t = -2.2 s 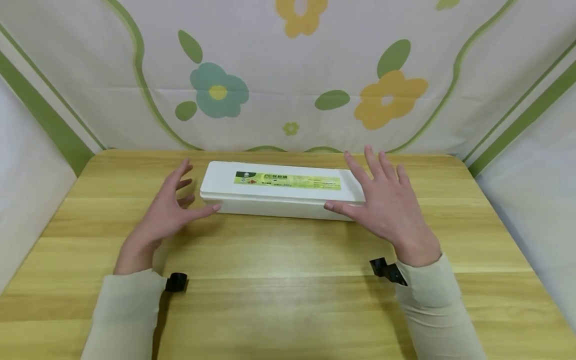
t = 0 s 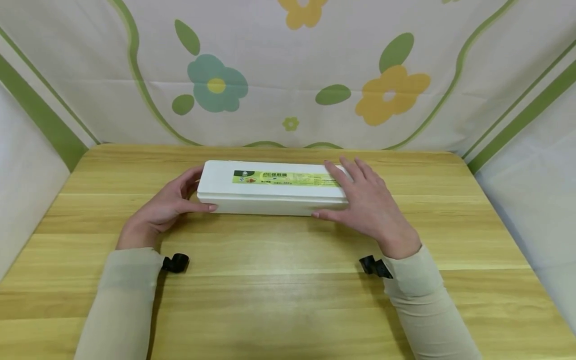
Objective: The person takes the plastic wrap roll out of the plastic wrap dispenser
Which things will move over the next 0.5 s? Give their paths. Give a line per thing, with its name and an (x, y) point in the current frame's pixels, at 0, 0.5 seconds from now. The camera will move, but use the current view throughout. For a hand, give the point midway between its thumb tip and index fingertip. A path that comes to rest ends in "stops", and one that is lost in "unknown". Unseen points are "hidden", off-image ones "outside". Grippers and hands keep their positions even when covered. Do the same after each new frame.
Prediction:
right hand: (321, 190) (296, 189)

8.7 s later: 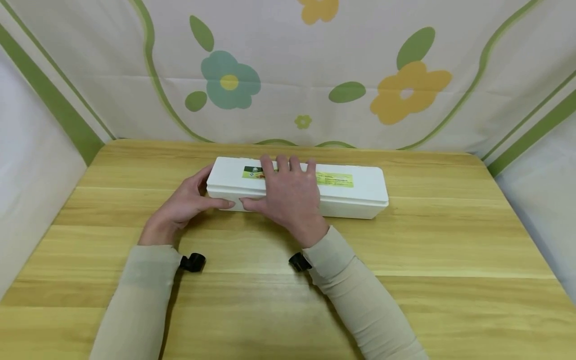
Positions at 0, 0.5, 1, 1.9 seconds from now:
right hand: (254, 180) (254, 180) (253, 180) (278, 183)

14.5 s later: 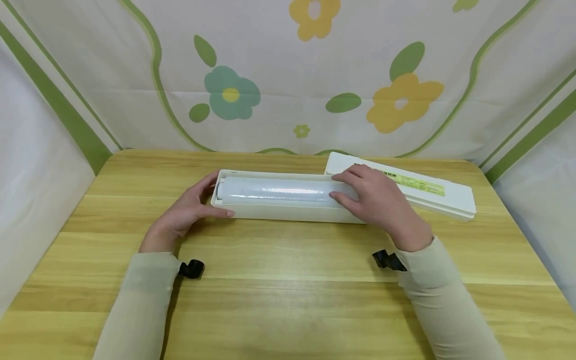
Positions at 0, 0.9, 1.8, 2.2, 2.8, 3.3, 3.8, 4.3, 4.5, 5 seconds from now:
plastic wrap roll: (296, 191) (296, 192) (296, 192) (296, 193) (297, 192) (296, 192) (297, 191) (293, 184) (295, 178) (310, 178)
right hand: (334, 190) (308, 195) (302, 194) (303, 195) (302, 195) (302, 194) (304, 194) (309, 189) (313, 183) (327, 179)

